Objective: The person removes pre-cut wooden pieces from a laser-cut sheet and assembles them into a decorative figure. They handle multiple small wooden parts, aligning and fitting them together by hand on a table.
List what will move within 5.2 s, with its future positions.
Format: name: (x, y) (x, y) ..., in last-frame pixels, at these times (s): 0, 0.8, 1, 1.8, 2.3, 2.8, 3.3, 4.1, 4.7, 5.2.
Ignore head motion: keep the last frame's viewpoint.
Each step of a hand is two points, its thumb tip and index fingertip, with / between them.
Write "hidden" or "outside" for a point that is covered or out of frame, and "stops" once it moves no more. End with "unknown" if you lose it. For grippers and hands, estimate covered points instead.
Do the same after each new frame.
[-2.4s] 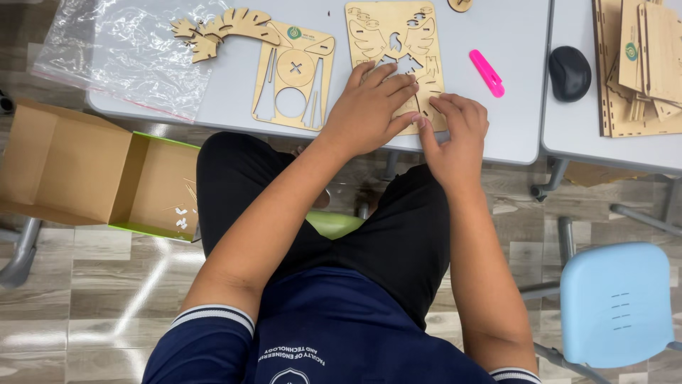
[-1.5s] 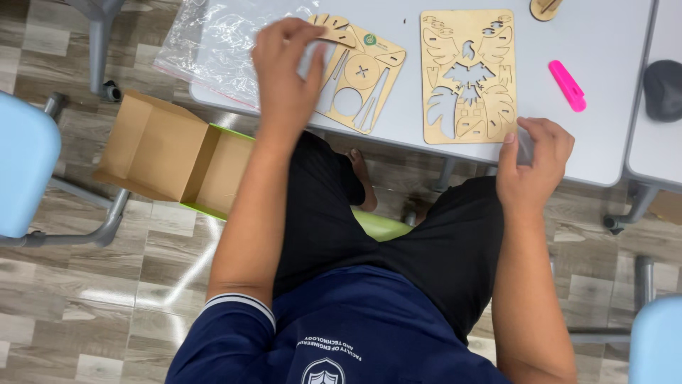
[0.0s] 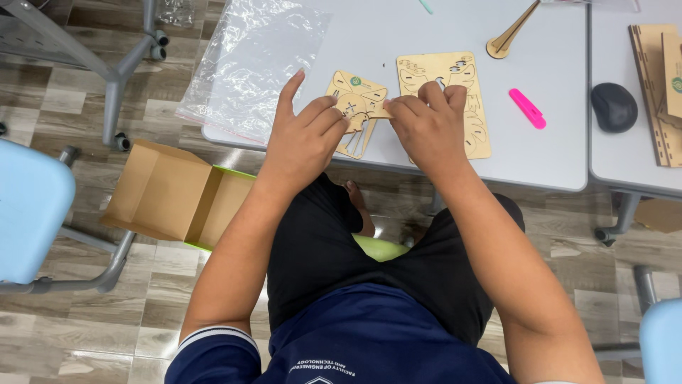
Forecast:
wooden bird body assembly: (350, 110) (352, 132) (362, 157) (295, 98) stops
wooden wing piece: (384, 109) (405, 124) (423, 149) (491, 144) (432, 203) (566, 202) (484, 140) (428, 120) (420, 128) (419, 134)
tiny wooden connector piece: hidden (390, 131) (391, 160) (460, 140) (404, 156) (342, 174) (353, 193) (335, 212) (338, 215) (342, 218)
left hand: (344, 126)/(343, 123) (348, 138)/(344, 130) (360, 161)/(355, 155) (291, 113)/(300, 85) (396, 197)/(405, 185) (342, 174)/(344, 171) (356, 198)/(352, 191) (338, 217)/(334, 212) (340, 221)/(336, 213) (345, 224)/(341, 217)
right hand: (391, 110)/(390, 105) (415, 143)/(421, 111) (407, 170)/(407, 156) (471, 152)/(471, 146) (416, 211)/(412, 203) (545, 200)/(540, 196) (480, 149)/(493, 133) (432, 132)/(429, 112) (417, 156)/(414, 145) (411, 153)/(416, 125)

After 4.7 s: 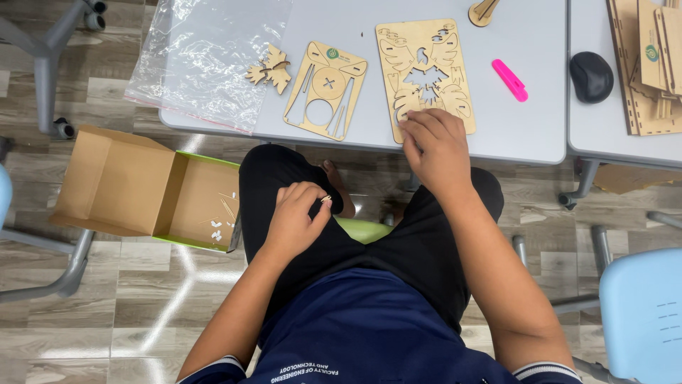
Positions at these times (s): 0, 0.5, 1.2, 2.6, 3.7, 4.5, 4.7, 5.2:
wooden wing piece: (407, 103) (406, 110) (413, 115) (406, 115) (407, 113) (409, 118) (411, 113) (411, 113)
tiny wooden connector piece: (326, 198) (330, 202) (330, 202) (332, 205) (335, 209) hidden hidden hidden
left hand: (329, 205)/(324, 197) (333, 208)/(328, 201) (333, 207)/(328, 205) (335, 211)/(331, 207) (339, 213)/(335, 208) (405, 143)/(403, 132) stops
right hand: (406, 134)/(403, 122) (399, 130)/(404, 100) (402, 130)/(408, 105) (406, 132)/(404, 117) (410, 132)/(409, 114) (423, 151)/(427, 131) (423, 146)/(430, 126) (421, 138)/(425, 124)

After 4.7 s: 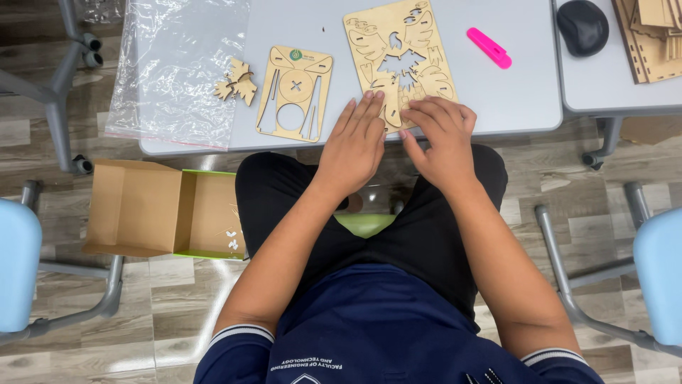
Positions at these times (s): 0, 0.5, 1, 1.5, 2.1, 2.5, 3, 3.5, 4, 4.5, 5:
tiny wooden connector piece: hidden hidden hidden (394, 155) (392, 149) (419, 13) outside (412, 9) (410, 10) hidden hidden
left hand: (383, 134)/(380, 124) (381, 136)/(377, 128) (382, 132)/(379, 121) (394, 165)/(392, 151) (386, 154)/(384, 140) (385, 134)/(376, 113) (384, 133)/(374, 112) (383, 133)/(375, 111) (383, 132)/(374, 111) (264, 96)/(253, 80) (227, 82)/(227, 80)
right hand: (401, 134)/(404, 113) (398, 127)/(399, 111) (400, 126)/(399, 110) (397, 161)/(398, 145) (399, 155)/(402, 145) (427, 17)/(425, 10) (427, 11)/(424, 4) (419, 10)/(416, 1) (421, 14)/(419, 7) (461, 84)/(458, 78) (425, 151)/(423, 146)

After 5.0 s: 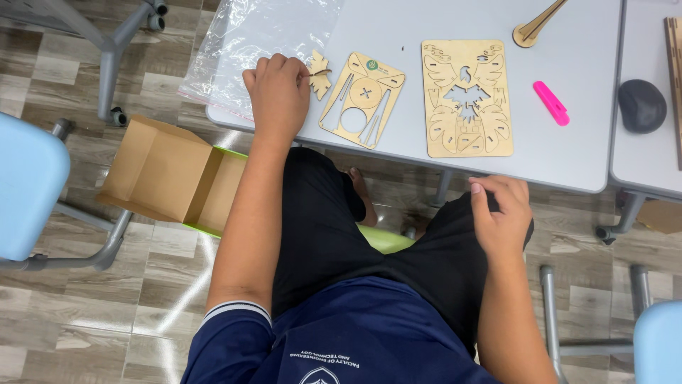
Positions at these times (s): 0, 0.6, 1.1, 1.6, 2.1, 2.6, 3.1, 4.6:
wooden bird body assembly: (315, 75) (360, 91) (440, 166) (524, 159) (460, 185) (456, 187) (506, 174) (571, 130)
tiny wooden connector piece: hidden hidden hidden hidden (442, 189) (441, 191) hidden (485, 52)
left hand: (305, 77)/(305, 75) (349, 97)/(348, 89) (423, 176)/(424, 162) (388, 171)/(384, 164) (445, 194)/(439, 187) (443, 197)/(444, 187) (464, 181)/(470, 163) (479, 56)/(476, 48)
right hand: (475, 186)/(475, 181) (446, 171)/(447, 160) (440, 178)/(433, 172) (516, 170)/(512, 166) (450, 197)/(444, 191) (448, 199)/(440, 197) (495, 185)/(490, 181) (559, 135)/(566, 148)

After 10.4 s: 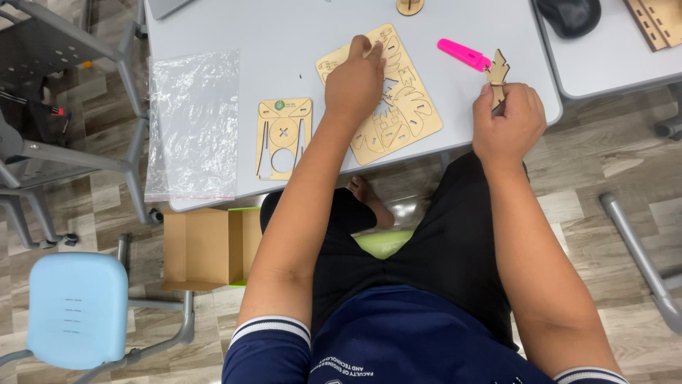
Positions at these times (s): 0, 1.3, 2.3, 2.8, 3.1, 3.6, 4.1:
left hand: (383, 57)/(378, 46) (342, 60)/(358, 40) (374, 101)/(375, 89) (378, 104)/(373, 94) (377, 115)/(370, 96) (382, 118)/(377, 96) (384, 117)/(378, 96)

